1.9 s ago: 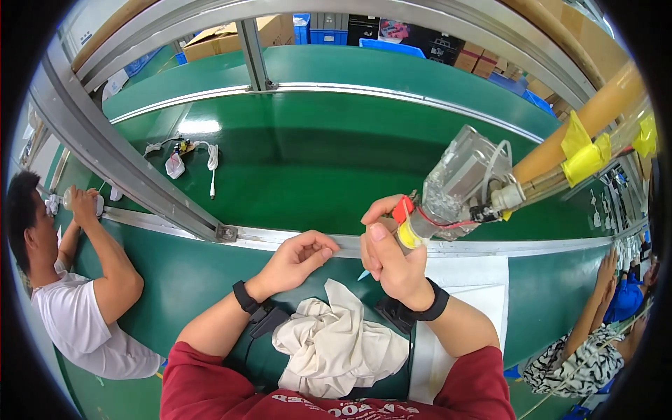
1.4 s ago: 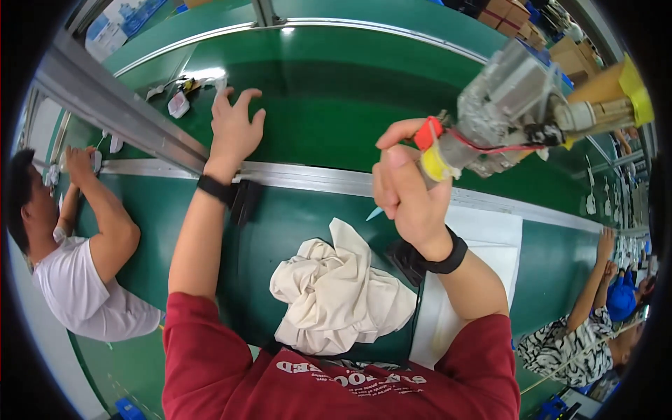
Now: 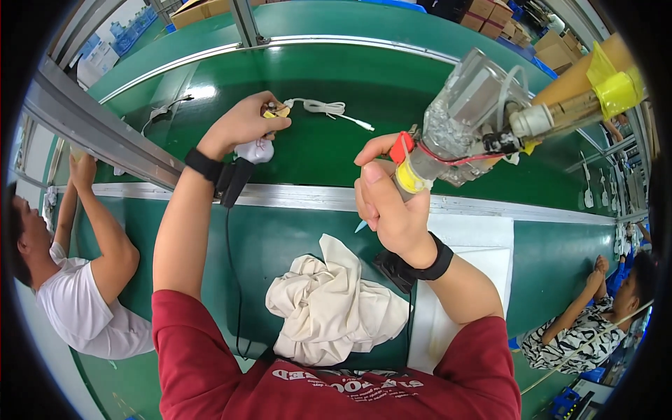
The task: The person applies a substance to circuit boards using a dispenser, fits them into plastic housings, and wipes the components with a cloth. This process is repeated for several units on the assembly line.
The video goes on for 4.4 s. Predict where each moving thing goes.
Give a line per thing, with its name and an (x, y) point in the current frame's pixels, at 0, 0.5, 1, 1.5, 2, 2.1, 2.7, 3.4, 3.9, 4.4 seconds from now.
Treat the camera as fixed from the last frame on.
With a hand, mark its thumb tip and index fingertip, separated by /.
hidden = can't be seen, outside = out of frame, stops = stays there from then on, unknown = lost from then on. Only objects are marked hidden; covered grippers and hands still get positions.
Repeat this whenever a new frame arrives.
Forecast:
glue dispenser with blue nozzle and red switch: (428, 163) (463, 130) (474, 127) (459, 133) (456, 131) (460, 132) (463, 130) (463, 130) (460, 144) (427, 149)
circuit board with white housing and cable: (276, 111) (342, 195) (365, 211) (359, 205) (359, 205) (359, 205) (364, 208) (364, 208) (362, 174) (342, 109)
left hand: (284, 120)/(278, 115) (342, 188)/(351, 187) (366, 238)/(379, 216) (366, 238)/(380, 216) (366, 238)/(379, 214) (366, 238)/(379, 215) (363, 239)/(379, 212) (363, 239)/(379, 210) (356, 188)/(373, 163) (342, 112)/(334, 94)
right hand: (370, 164)/(364, 158) (404, 129)/(391, 127) (419, 121)/(412, 128) (407, 128)/(407, 139) (405, 127)/(406, 140) (407, 125)/(407, 139) (410, 123)/(400, 120) (415, 119)/(401, 110) (405, 137)/(386, 123) (370, 144)/(360, 136)

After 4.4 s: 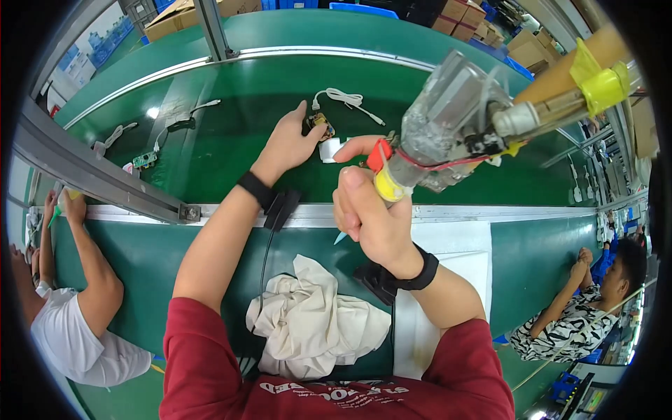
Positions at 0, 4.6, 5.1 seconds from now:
glue dispenser with blue nozzle and red switch: (406, 168) hidden (374, 165)
circuit board with white housing and cable: (320, 126) (390, 115) hidden
left hand: (319, 128)/(310, 110) (271, 213)/(277, 206) (247, 202)/(253, 187)

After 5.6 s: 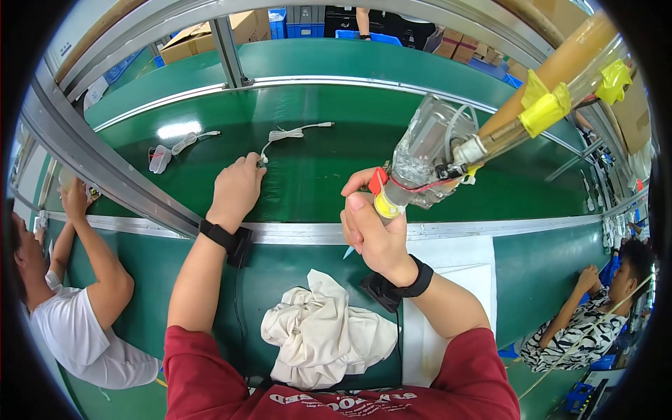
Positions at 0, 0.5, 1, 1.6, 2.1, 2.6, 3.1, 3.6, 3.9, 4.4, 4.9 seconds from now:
glue dispenser with blue nozzle and red switch: (401, 189) (406, 180) (423, 163) (388, 175) (369, 180) (357, 181) (355, 177) (349, 179) (347, 179) stops
circuit board with white housing and cable: (253, 164) (302, 212) (348, 244) (326, 245) (314, 247) (304, 253) (286, 237) (289, 154) (364, 195) stops
circuit board with white housing and cable: (156, 156) (156, 156) (156, 156) (156, 156) (156, 156) (156, 156) (156, 156) (156, 156) (156, 156) (191, 149) (199, 156)
left hand: (261, 172)/(257, 158) (300, 198)/(312, 203) (353, 260)/(361, 245) (338, 261)/(347, 242) (328, 262)/(339, 241) (319, 264)/(332, 246) (306, 246)/(322, 220) (322, 158)/(322, 133) (286, 148)/(278, 127) (206, 151)/(203, 140) (203, 161)/(202, 147)
right hand: (353, 194)/(349, 192) (363, 183)/(356, 180) (385, 161)/(374, 157) (347, 175)/(345, 169) (327, 179)/(329, 176) (313, 182)/(315, 174) (300, 181)/(301, 159) (297, 183)/(296, 168) (297, 182)/(298, 167) (297, 186)/(296, 172) (295, 181)/(294, 171)

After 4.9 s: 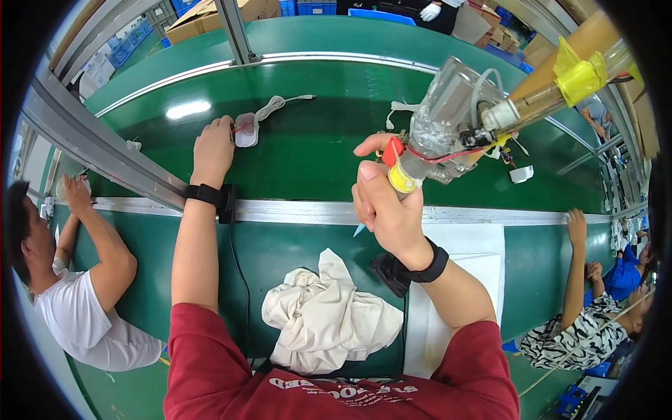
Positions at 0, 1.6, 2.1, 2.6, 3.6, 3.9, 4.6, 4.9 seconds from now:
glue dispenser with blue nozzle and red switch: (417, 163) (423, 162) (423, 161) (425, 163) (448, 157) (447, 153) (451, 147) (457, 154)
circuit board with white housing and cable: (233, 130) (268, 178) (268, 152) (269, 149) (370, 229) (368, 228) (369, 228) (360, 228)
left hand: (230, 137)/(228, 121) (249, 167)/(239, 166) (249, 144)/(253, 138) (243, 124)/(265, 128) (372, 245)/(383, 229) (371, 245)/(382, 227) (372, 245)/(381, 231) (360, 241)/(371, 230)
right hand: (366, 164)/(360, 152) (370, 166)/(362, 161) (371, 166)/(365, 160) (373, 163)/(365, 160) (397, 153)/(395, 154) (396, 152)/(396, 154) (403, 143)/(393, 134) (412, 148)/(394, 136)

